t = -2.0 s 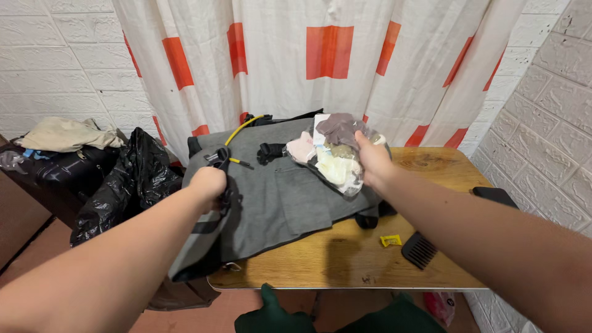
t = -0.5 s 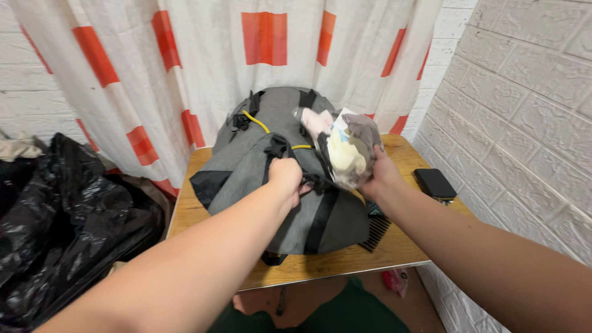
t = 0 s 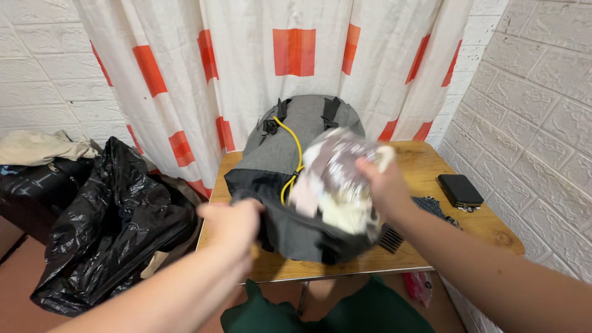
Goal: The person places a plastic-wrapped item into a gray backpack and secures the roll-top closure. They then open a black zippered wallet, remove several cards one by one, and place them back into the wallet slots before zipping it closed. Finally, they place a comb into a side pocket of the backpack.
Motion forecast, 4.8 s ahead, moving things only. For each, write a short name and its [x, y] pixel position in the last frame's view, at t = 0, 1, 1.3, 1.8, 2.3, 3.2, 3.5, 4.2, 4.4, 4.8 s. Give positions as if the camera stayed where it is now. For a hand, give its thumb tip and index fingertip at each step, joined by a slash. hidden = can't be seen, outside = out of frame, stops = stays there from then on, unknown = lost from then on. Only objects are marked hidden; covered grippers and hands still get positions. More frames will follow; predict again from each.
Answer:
gray backpack: [291, 176] [310, 173] [315, 167] [311, 174] [302, 178] [302, 178] [303, 179] [302, 185] stops
plastic-wrapped pack of socks: [340, 182] [315, 249] [291, 221] [301, 189] [309, 196] [291, 188] [294, 201] [293, 210] stops
left hand: [256, 204]/[227, 206] [275, 157]/[282, 141] [272, 153]/[299, 133] [278, 138]/[305, 122] [278, 207]/[282, 200] [277, 179]/[269, 179] [276, 207]/[275, 205] [244, 233]/[264, 218] stops
right hand: [360, 163]/[364, 152] [338, 216]/[324, 230] [313, 202]/[298, 205] [321, 174]/[309, 171] [313, 153]/[312, 153] [297, 199]/[292, 188] [306, 212]/[289, 202] [411, 327]/[348, 295] outside/[335, 327] [329, 331]/[316, 318]

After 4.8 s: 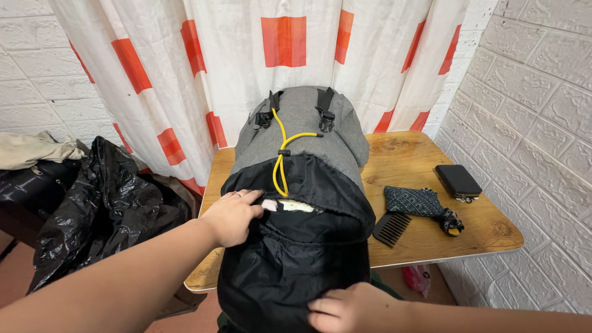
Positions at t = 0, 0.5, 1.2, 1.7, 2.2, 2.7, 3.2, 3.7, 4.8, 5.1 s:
gray backpack: [299, 179] [300, 163] [302, 159] [307, 163] [305, 162] [304, 162] [300, 162] [303, 163] stops
left hand: [242, 228]/[259, 217] [253, 155]/[267, 169] [269, 136]/[270, 137] [273, 137]/[270, 142] [324, 139]/[308, 135] [327, 137]/[318, 138] [322, 137]/[316, 140] [325, 137]/[320, 142] [325, 138]/[316, 147] [311, 121]/[304, 127]
right hand: [329, 328]/[316, 315] [342, 167]/[334, 170] [325, 145]/[330, 129] [349, 117]/[343, 125] [323, 125]/[324, 132] [326, 112]/[329, 112] [329, 108]/[326, 111] [330, 110]/[325, 113] [325, 120]/[320, 126] [326, 122]/[320, 123]

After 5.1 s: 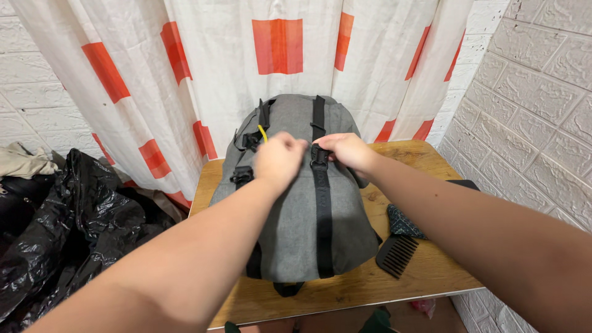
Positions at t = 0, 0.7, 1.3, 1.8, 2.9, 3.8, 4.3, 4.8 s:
gray backpack: [298, 187] [288, 192] [289, 192] [295, 191] [291, 189] [270, 193] [258, 187] [265, 169]
left hand: [303, 144]/[295, 150] [247, 180]/[241, 174] [256, 163]/[256, 171] [261, 158]/[262, 165] [232, 190]/[214, 191] [224, 237]/[244, 234] [276, 239]/[278, 250] [201, 200]/[193, 186]
right hand: [320, 142]/[313, 144] [252, 147]/[239, 123] [257, 134]/[256, 129] [262, 138]/[257, 133] [300, 135]/[326, 120] [296, 121]/[304, 124] [291, 111]/[293, 116] [296, 128]/[292, 131]

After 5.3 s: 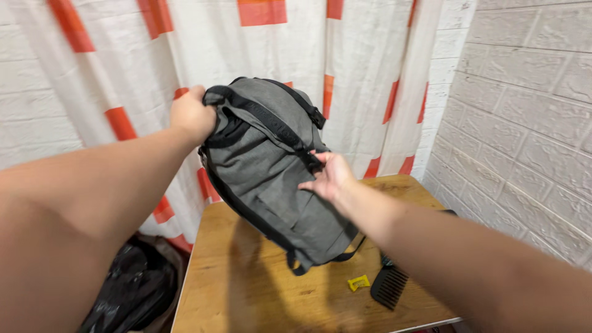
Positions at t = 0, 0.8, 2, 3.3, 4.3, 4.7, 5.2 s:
gray backpack: [276, 171] [321, 164] [293, 146] [282, 149] [280, 161] stops
left hand: [212, 108]/[207, 102] [329, 194]/[269, 168] [277, 149]/[261, 145] [267, 175]/[252, 168] [256, 163]/[248, 157] [257, 145]/[270, 157] [289, 159]/[330, 163]
right hand: [316, 157]/[312, 151] [346, 180]/[345, 173] [298, 185]/[302, 188] [321, 154]/[321, 149] [307, 134]/[313, 135] [352, 155]/[342, 167] [436, 187]/[423, 200]

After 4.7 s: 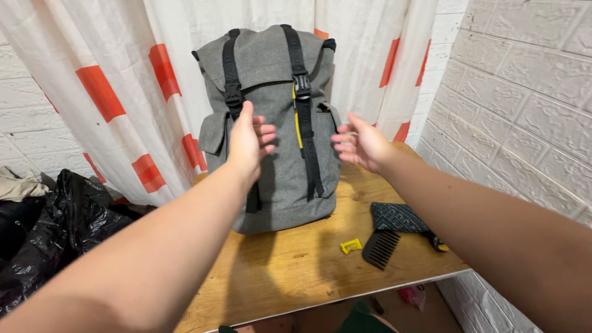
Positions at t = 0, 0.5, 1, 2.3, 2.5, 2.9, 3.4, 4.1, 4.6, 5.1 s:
black zippered wallet: [444, 195] [444, 195] [441, 193] [434, 194] [429, 189] [394, 167] [327, 187] [298, 218] [286, 227] [270, 222]
stack of cards: hidden hidden hidden [450, 180] [443, 173] [414, 150] [351, 182] [314, 225] [318, 232] [327, 256]
left hand: [246, 104]/[262, 119] [282, 119]/[327, 125] [318, 120]/[357, 127] [322, 145]/[353, 154] [326, 149]/[354, 159] [350, 160]/[350, 172] [330, 176]/[312, 182] [311, 205]/[304, 216] [284, 212]/[299, 220] [264, 206]/[275, 215]
right hand: [350, 116]/[339, 130] [437, 150]/[423, 164] [441, 186]/[457, 181] [429, 199]/[443, 203] [425, 197]/[437, 197] [391, 175]/[395, 167] [339, 189]/[326, 187] [307, 196]/[289, 216] [321, 222]/[306, 227] [329, 250]/[333, 247]

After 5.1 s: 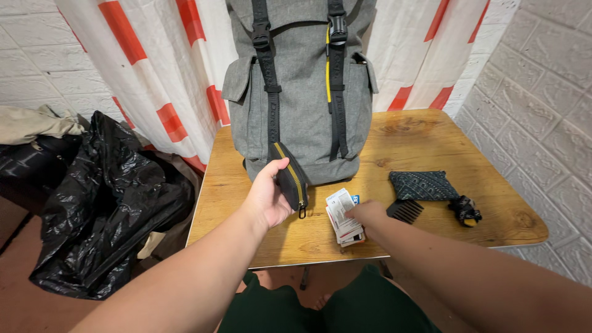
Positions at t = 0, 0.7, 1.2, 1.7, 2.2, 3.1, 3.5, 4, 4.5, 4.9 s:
black zippered wallet: [290, 177] [288, 160] [275, 142] [283, 124] [320, 135] [332, 144] [314, 138] [302, 125] [302, 145] [286, 146]
left hand: [285, 159]/[296, 170] [278, 137]/[296, 145] [270, 120]/[274, 130] [300, 114]/[261, 113] [328, 122]/[321, 119] [327, 133]/[341, 130] [292, 117]/[323, 115] [256, 123]/[293, 109] [268, 127]/[296, 122] [262, 129]/[282, 124]
right hand: [347, 213]/[351, 210] [319, 179]/[317, 184] [308, 167]/[313, 177] [318, 118]/[317, 127] [333, 69]/[336, 73] [340, 99]/[338, 110] [339, 90]/[324, 108] [345, 110]/[332, 111] [336, 127]/[323, 134] [348, 174]/[352, 183]

